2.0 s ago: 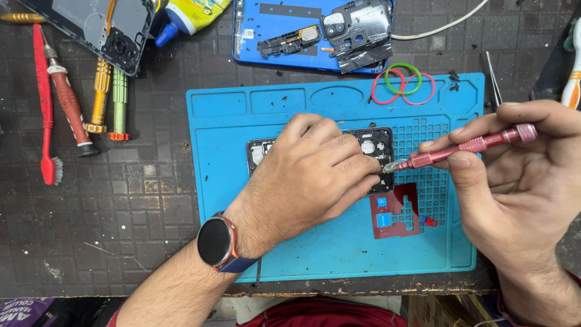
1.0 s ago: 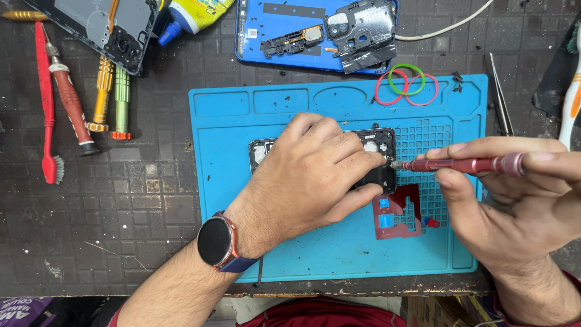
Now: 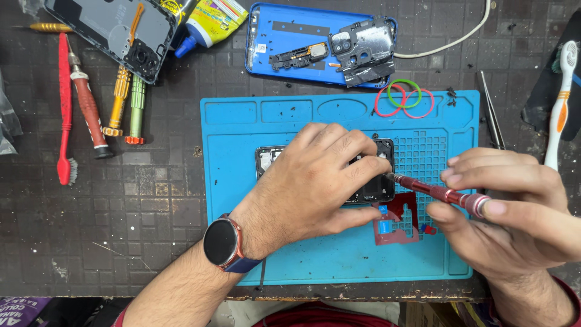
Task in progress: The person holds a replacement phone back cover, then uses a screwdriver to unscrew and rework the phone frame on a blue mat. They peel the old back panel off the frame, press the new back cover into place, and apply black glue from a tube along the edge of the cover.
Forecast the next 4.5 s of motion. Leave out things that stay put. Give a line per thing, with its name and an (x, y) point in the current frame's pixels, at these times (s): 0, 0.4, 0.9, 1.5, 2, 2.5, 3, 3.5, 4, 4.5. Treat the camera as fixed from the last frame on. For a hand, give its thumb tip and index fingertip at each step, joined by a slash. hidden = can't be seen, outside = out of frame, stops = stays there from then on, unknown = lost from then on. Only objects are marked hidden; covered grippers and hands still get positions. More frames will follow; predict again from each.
pink metal screwdriver: (438, 193) (438, 190) (437, 190) (427, 200) (429, 191) (435, 192) (430, 197) (429, 198) (427, 196) (426, 202)
left hand: (375, 218)/(380, 168) (375, 217)/(381, 169) (369, 218)/(378, 175) (371, 221)/(377, 181) (370, 222)/(379, 180) (370, 221)/(378, 180) (369, 222)/(380, 177) (369, 221)/(383, 174) stops
right hand: (430, 198)/(499, 188) (432, 196)/(505, 188) (440, 197)/(494, 187) (424, 206)/(475, 198) (433, 201)/(481, 184) (435, 202)/(486, 193) (427, 203)/(470, 196) (427, 207)/(476, 197) (424, 207)/(470, 198) (417, 211)/(464, 203)

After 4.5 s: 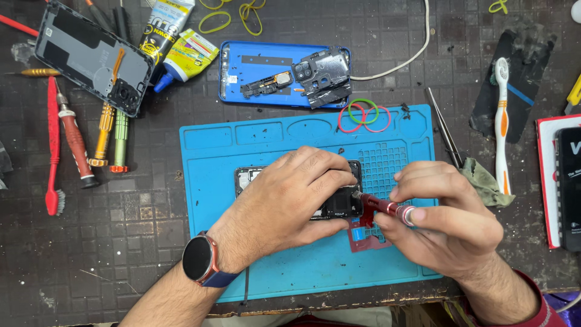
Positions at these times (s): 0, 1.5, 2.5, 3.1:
left hand: (340, 229)/(349, 182) (340, 228)/(339, 194) (341, 229)/(336, 198) (341, 229)/(336, 198)
right hand: (378, 215)/(413, 204) (369, 214)/(400, 210) (376, 211)/(402, 210) (364, 218)/(394, 215)

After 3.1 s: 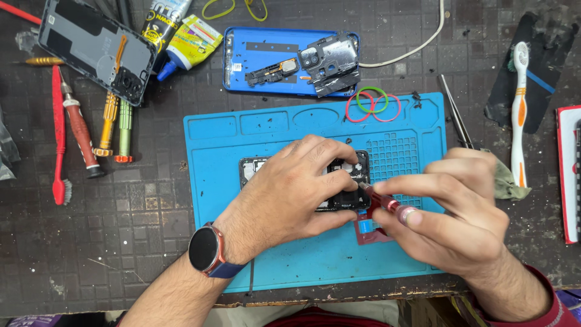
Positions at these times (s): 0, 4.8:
pink metal screwdriver: (387, 202) (498, 86)

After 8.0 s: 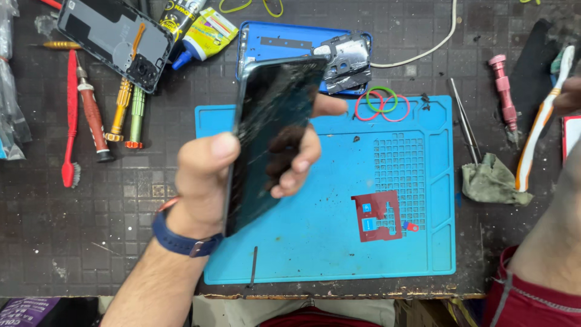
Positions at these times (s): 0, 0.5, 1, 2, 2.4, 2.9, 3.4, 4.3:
opened black phone frame: (272, 144) (319, 184) (326, 189) (321, 193) stops
gray phone back cover: (114, 39) (114, 39) (114, 39) (115, 35) (96, 26) (186, 52) (301, 87) (374, 123)
left hand: (227, 146)/(330, 106) (336, 232)/(342, 133) (342, 223)/(365, 151) (152, 102)/(128, 63) (121, 100)/(108, 68) (46, 80)/(78, 113) (273, 143)/(245, 121) (279, 114)/(294, 72)

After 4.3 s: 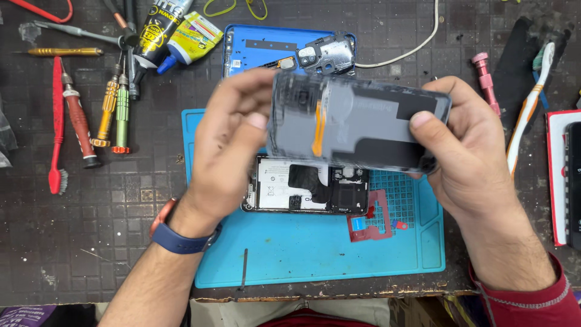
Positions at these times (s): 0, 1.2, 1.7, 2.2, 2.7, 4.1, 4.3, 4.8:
gray phone back cover: (358, 124) (328, 167) (332, 175) (334, 173) (334, 174) (318, 166) (328, 159) (331, 155)
left hand: (260, 116)/(275, 75) (314, 143)/(302, 150) (321, 151)/(308, 148) (327, 165)/(304, 158) (325, 171)/(307, 164) (298, 143)/(308, 129) (304, 139)/(310, 137) (296, 132)/(280, 169)
right hand: (419, 117)/(419, 105) (366, 157)/(369, 154) (358, 164)/(370, 160) (358, 162)/(378, 166) (366, 161)/(381, 167) (420, 118)/(418, 112) (373, 154)/(373, 152) (372, 157)/(377, 163)

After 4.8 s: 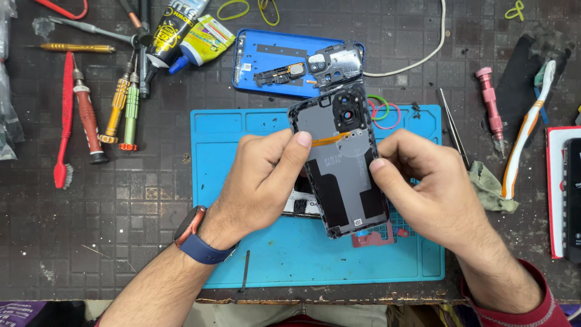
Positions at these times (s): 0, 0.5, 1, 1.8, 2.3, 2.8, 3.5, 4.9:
gray phone back cover: (340, 161) (350, 188) (345, 191) (351, 187) (343, 197) (345, 195) (334, 207) (332, 221)
left hand: (304, 137)/(287, 173) (312, 150)/(294, 170) (313, 156)/(297, 171) (317, 156)/(295, 174) (309, 162)/(288, 178) (314, 154)/(290, 177) (315, 157)/(295, 180) (330, 173)/(307, 188)
right hand: (377, 165)/(382, 171) (389, 204)/(398, 202) (387, 209)/(395, 206) (368, 181)/(367, 170) (360, 188)/(361, 177) (375, 186)/(366, 176) (373, 178)/(387, 183) (367, 163)/(361, 152)

